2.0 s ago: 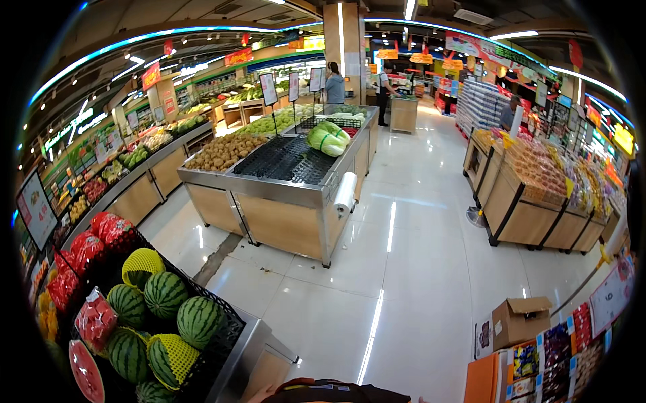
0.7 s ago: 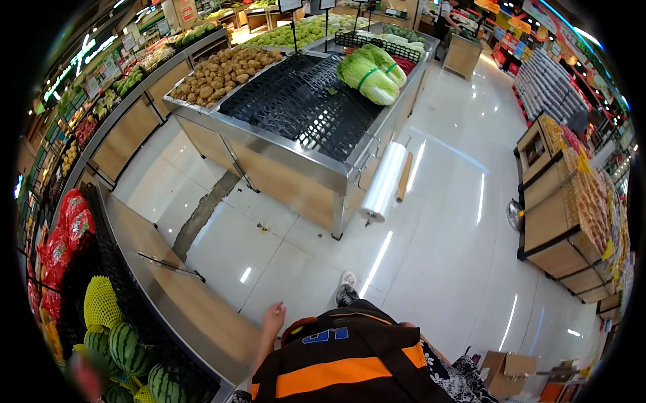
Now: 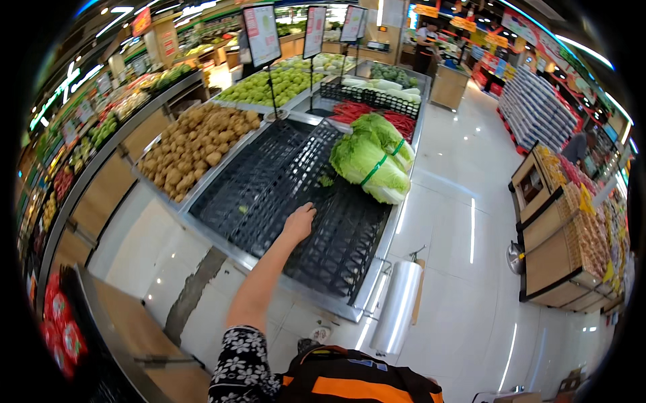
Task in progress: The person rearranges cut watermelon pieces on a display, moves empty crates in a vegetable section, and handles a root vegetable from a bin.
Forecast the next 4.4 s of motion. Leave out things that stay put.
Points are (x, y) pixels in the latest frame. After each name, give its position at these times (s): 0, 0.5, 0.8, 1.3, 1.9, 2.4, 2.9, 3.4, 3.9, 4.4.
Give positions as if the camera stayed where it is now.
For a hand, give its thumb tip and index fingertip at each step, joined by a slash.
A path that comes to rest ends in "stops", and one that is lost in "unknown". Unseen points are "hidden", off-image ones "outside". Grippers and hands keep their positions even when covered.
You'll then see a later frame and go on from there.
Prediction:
green leaf scraps: (325, 180) (329, 185) (326, 183) hidden hidden (251, 211) hidden hidden hidden (245, 206)
left hand: (310, 221)/(315, 214) (327, 195)/(330, 193) (319, 191)/(322, 189) (310, 233)/(310, 232) (211, 232)/(217, 234) (248, 216)/(247, 212) (254, 196)/(254, 196) (268, 205)/(266, 202) (252, 216)/(257, 212) (243, 205)/(249, 203)
right hand: (421, 371)/(421, 374) (401, 368)/(400, 371) (395, 373)/(394, 377) (387, 380)/(387, 382) (367, 342)/(365, 338) (327, 320)/(330, 316) (317, 317)/(322, 316) (318, 316)/(320, 316) (319, 318)/(321, 317) (322, 322)/(323, 322)

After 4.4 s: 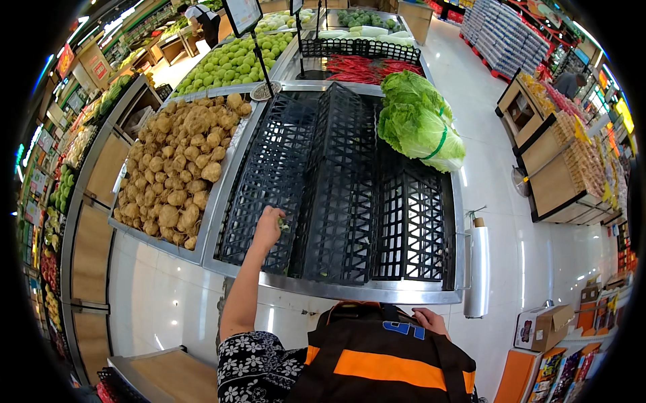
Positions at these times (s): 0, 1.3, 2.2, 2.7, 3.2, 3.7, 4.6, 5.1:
green leaf scraps: (283, 224) (280, 224) (279, 218) (276, 235) (272, 253) (272, 254) (272, 256) (287, 287)
left hand: (275, 221)/(281, 216) (275, 221)/(276, 220) (276, 217)/(278, 217) (285, 261)/(286, 256) (280, 258)/(278, 257) (284, 265)/(285, 265) (280, 261)/(281, 257) (298, 286)/(300, 285)
right hand: (418, 313)/(415, 311) (417, 315)/(415, 313) (418, 313)/(416, 312) (416, 310)/(413, 309) (419, 311)/(418, 307) (417, 298)/(412, 288) (367, 237)/(366, 238) (369, 235)/(370, 236)

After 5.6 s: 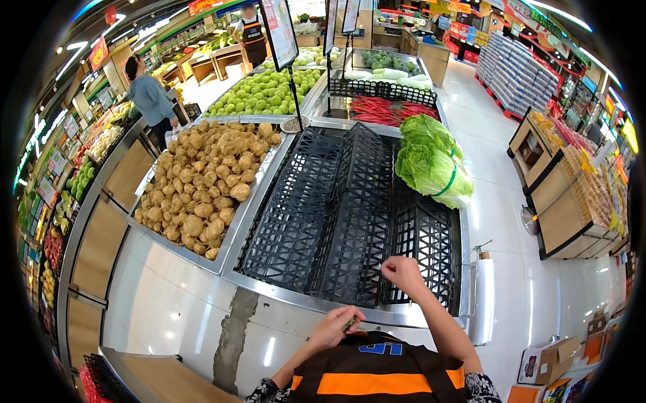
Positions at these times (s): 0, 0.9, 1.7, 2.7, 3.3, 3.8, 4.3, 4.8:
green leaf scraps: (348, 324) (341, 383) (211, 396) (138, 313) (129, 272) (120, 254) (124, 246) (129, 242)
tan jicama root: hidden hidden hidden (183, 194) (195, 207) (189, 219) (185, 212) (192, 203)
left hand: (353, 310)/(361, 318) (340, 369)/(348, 371) (207, 384)/(210, 392) (135, 305)/(137, 309) (130, 265)/(129, 268) (123, 248)/(121, 250) (127, 239)/(125, 242) (132, 235)/(130, 237)
right hand: (386, 271)/(388, 269) (361, 368)/(354, 363) (234, 340)/(234, 337) (194, 180)/(198, 186) (207, 202)/(212, 200) (201, 226)/(207, 216) (199, 215)/(203, 214) (210, 217)/(221, 211)

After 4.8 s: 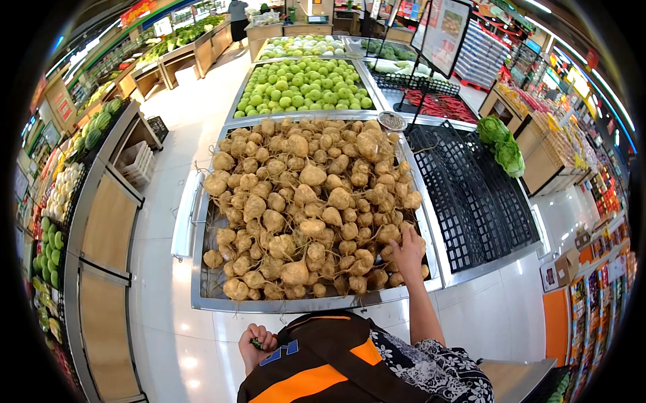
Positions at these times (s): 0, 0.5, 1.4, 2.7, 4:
green leaf scraps: (256, 344) (264, 349) hidden hidden (128, 261)
left hand: (254, 330)/(255, 336) (258, 333)/(261, 337) (225, 349)/(230, 347) (132, 315)/(134, 310) (133, 251)/(137, 249)
right hand: (391, 242)/(404, 230) (356, 275)/(369, 244) (281, 321)/(275, 308) (277, 196)/(281, 193) (222, 258)/(222, 246)

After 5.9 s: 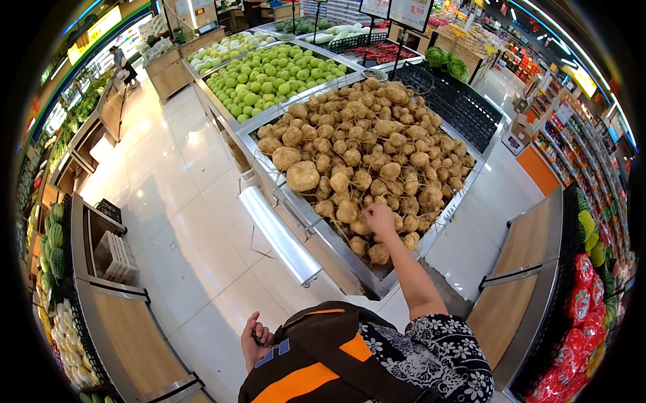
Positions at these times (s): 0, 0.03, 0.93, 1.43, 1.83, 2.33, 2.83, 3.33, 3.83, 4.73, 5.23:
large blemished jicama root: (362, 225) (363, 221) (379, 209) (341, 220) (336, 227) (363, 227) (324, 228) (290, 249) (249, 283) (198, 240) (202, 226)
left hand: (252, 320)/(257, 314) (252, 320)/(257, 314) (253, 316)/(257, 310) (247, 319)/(253, 313) (247, 319)/(252, 312) (247, 318)/(252, 312) (234, 323)/(240, 317) (226, 326)/(235, 322) (233, 322)/(228, 306) (193, 245)/(196, 248) (195, 229)/(198, 237)
right hand: (366, 219)/(367, 215) (371, 213)/(372, 211) (393, 197)/(383, 196) (362, 211)/(366, 214) (353, 226)/(359, 223) (374, 221)/(380, 225) (352, 207)/(346, 216) (303, 215)/(298, 227) (258, 253)/(257, 263) (323, 132)/(326, 128) (358, 130)/(365, 127)

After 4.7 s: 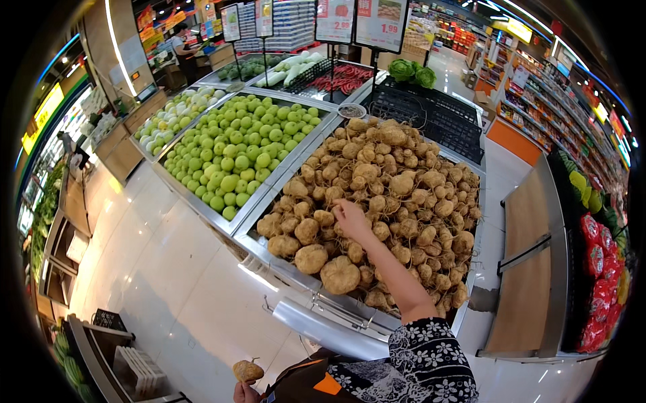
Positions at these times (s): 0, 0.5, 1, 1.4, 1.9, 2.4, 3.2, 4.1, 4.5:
large blemished jicama root: (247, 371) (243, 354) (222, 348) (179, 352) (143, 364) (92, 304) (89, 264) (76, 230) (72, 229)
left hand: (247, 379)/(249, 379) (238, 362)/(245, 367) (217, 356)/(219, 357) (177, 358)/(180, 360) (143, 363)/(147, 367) (95, 315)/(97, 314) (88, 266)/(91, 267) (77, 232)/(78, 234) (72, 230)/(74, 232)
right hand: (336, 211)/(337, 204) (377, 200)/(380, 192) (326, 251)/(324, 244) (256, 242)/(260, 242) (204, 284)/(203, 274) (146, 272)/(145, 269) (103, 255)/(107, 260) (77, 228)/(78, 234) (74, 229)/(74, 232)

